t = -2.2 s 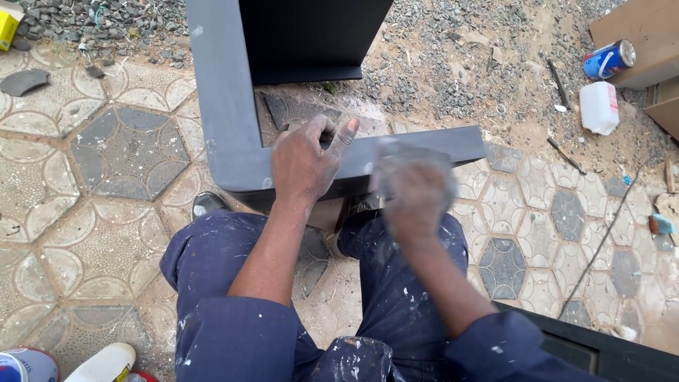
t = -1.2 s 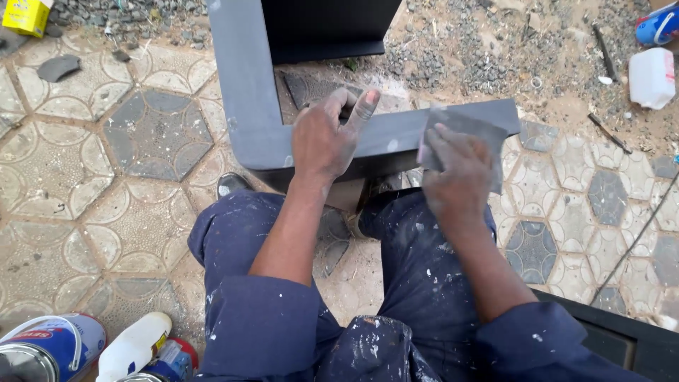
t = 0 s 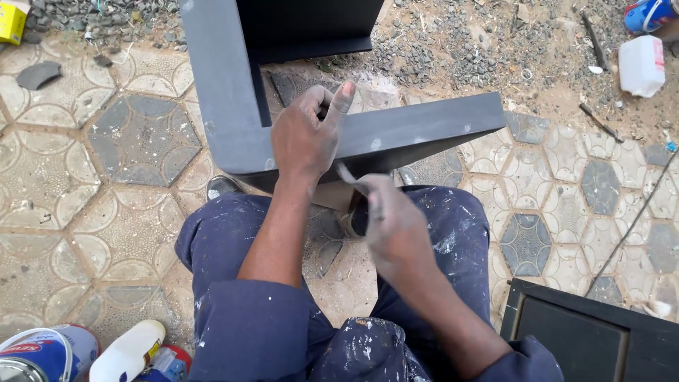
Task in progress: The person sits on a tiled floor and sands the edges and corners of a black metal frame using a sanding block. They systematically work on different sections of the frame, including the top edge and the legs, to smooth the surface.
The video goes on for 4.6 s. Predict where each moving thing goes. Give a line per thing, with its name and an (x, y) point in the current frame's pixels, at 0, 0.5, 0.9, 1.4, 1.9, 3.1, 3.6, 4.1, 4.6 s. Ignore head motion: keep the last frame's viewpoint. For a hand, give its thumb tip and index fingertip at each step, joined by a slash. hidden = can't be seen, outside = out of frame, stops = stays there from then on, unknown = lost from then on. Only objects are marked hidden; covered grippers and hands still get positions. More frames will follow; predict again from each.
folded gray sandpaper sheet: (359, 183) (413, 166) (381, 183) (380, 181) (404, 171) (434, 165) (401, 179) (348, 201) (453, 145)
left hand: (349, 85)/(337, 120) (348, 89)/(335, 123) (353, 97)/(336, 125) (349, 95)/(334, 124) (349, 97)/(332, 124) (350, 93)/(335, 122) (350, 93)/(336, 120) (355, 139)/(359, 104) (305, 166)/(253, 137)
right hand: (374, 192)/(357, 184) (399, 137)/(417, 136) (362, 154)/(374, 152) (359, 152)/(372, 155) (402, 135)/(408, 148) (446, 126)/(458, 134) (394, 138)/(423, 142) (354, 176)/(358, 172) (420, 143)/(435, 112)

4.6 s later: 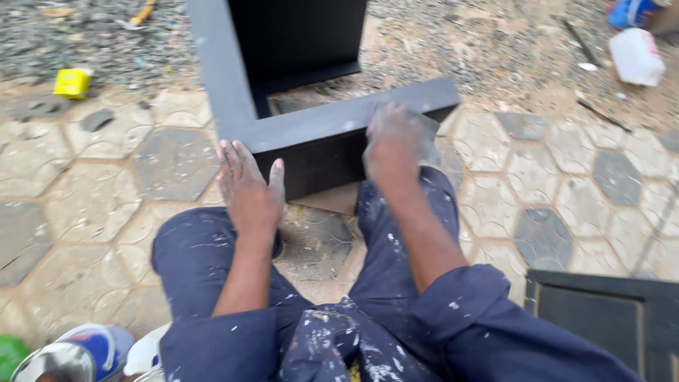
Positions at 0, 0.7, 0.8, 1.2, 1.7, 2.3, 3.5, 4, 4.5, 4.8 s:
folded gray sandpaper sheet: (408, 133) (288, 160) (276, 163) (303, 144) (265, 155) (262, 157) (266, 153) (304, 158) (274, 166) (300, 161)
left hand: (280, 164)/(236, 145) (202, 144)/(215, 147) (198, 149)/(209, 149) (215, 137)/(209, 144) (210, 136)/(206, 146) (210, 127)/(208, 142) (205, 128)/(207, 141) (186, 132)/(205, 144) (199, 135)/(217, 142) (200, 135)/(215, 143)
right hand: (378, 135)/(388, 106) (283, 197)/(248, 162) (279, 205)/(236, 163) (304, 128)/(298, 118) (253, 164)/(255, 145) (250, 168)/(255, 150) (253, 171)/(258, 142) (304, 182)/(271, 167) (255, 203)/(235, 169) (288, 186)/(265, 169)

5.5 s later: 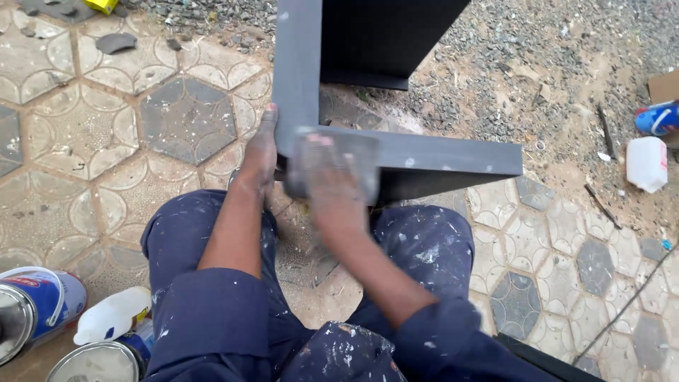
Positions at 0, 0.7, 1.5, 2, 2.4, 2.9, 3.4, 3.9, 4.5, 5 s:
folded gray sandpaper sheet: (334, 164) (431, 166) (300, 132) (295, 117) (295, 120) (298, 132) (300, 121) (303, 145) (302, 152) (302, 121)
left hand: (269, 103)/(275, 121) (267, 107)/(265, 107) (236, 110)/(251, 119) (278, 135)/(277, 112) (275, 132)/(278, 110) (280, 137)/(273, 108) (283, 134)/(286, 108) (281, 131)/(283, 114) (262, 107)/(270, 95) (259, 95)/(271, 99)
right hand: (312, 195)/(308, 158) (406, 195)/(418, 165) (300, 153)/(298, 116) (277, 105)/(299, 91) (281, 104)/(298, 101) (275, 120)/(295, 111) (278, 104)/(304, 97) (282, 125)/(307, 118) (280, 131)/(302, 129) (278, 106)/(307, 103)

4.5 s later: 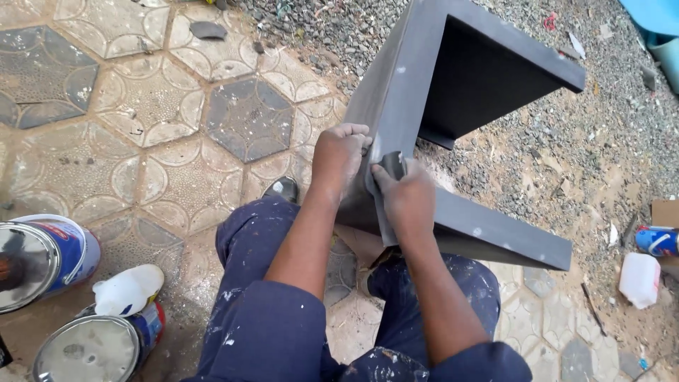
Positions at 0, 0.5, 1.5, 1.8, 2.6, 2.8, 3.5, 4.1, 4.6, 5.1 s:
folded gray sandpaper sheet: (386, 193) (395, 165) (398, 200) (402, 173) (437, 92) (408, 150) (436, 217) (522, 235) (546, 245) (483, 206)
left hand: (361, 141)/(367, 132) (367, 132)/(372, 136) (359, 116)/(362, 124) (355, 118)/(358, 123) (353, 110)/(361, 113) (347, 110)/(358, 118) (398, 120)/(403, 123) (438, 180)/(429, 192) (440, 146)/(444, 151) (453, 159)/(451, 167)
right hand: (375, 169)/(392, 172) (380, 146)/(402, 151) (376, 177)/(406, 174) (382, 158)/(409, 146) (439, 74)/(454, 82) (386, 156)/(392, 119) (416, 248)/(428, 196) (529, 249)/(518, 224) (554, 257)/(535, 246) (497, 225)/(500, 215)

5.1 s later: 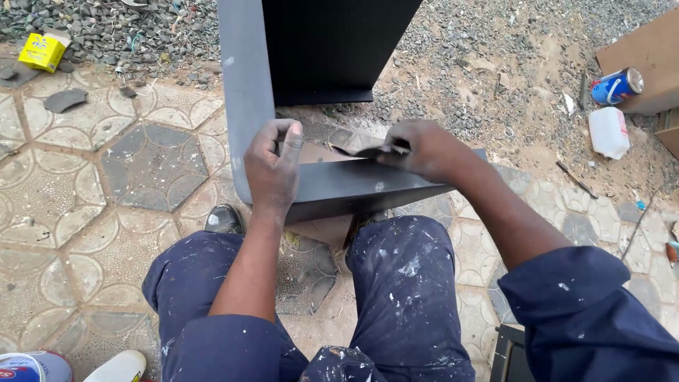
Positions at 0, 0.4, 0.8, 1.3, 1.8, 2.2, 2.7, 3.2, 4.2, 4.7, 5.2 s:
folded gray sandpaper sheet: (366, 149) (478, 155) (479, 155) (418, 146) (307, 153) (336, 146) (448, 153) (494, 157) (447, 155) (428, 168) (261, 108)
left hand: (294, 124)/(302, 131) (326, 144)/(318, 167) (306, 134)/(301, 169) (242, 125)/(264, 121) (209, 129)/(236, 112) (209, 127)/(241, 113) (202, 128)/(228, 113) (239, 131)/(266, 124) (306, 161)/(299, 159) (285, 174)/(289, 159) (248, 140)/(215, 115)
right hand: (386, 162)/(387, 150) (465, 162)/(463, 157) (484, 167)/(473, 152) (424, 162)/(424, 153) (314, 163)/(302, 172) (343, 167)/(346, 165) (418, 161)/(419, 156) (458, 157)/(461, 159) (424, 164)/(419, 154) (413, 195)/(403, 153) (260, 120)/(270, 151)

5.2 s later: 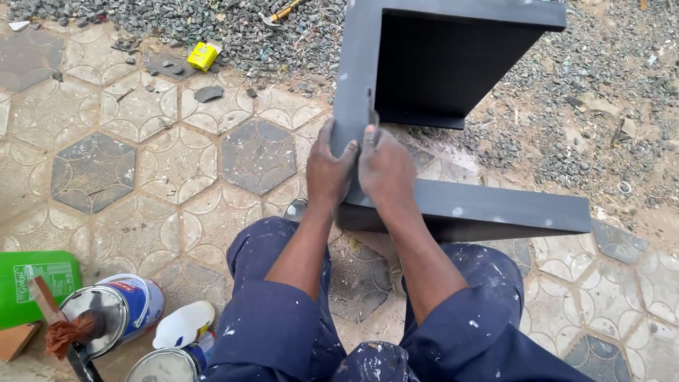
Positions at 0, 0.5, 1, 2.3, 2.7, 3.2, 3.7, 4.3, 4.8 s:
folded gray sandpaper sheet: (372, 119) (379, 122) (372, 122) (383, 104) (383, 121) (380, 125) (382, 126) (380, 92) (392, 109)
right hand: (370, 128)/(370, 157) (371, 144)/(377, 168) (365, 154)/(370, 166) (370, 127)/(376, 148) (371, 137)/(377, 151) (371, 141)/(373, 168) (371, 145)/(374, 170) (372, 111)/(379, 131) (423, 147)/(412, 116)

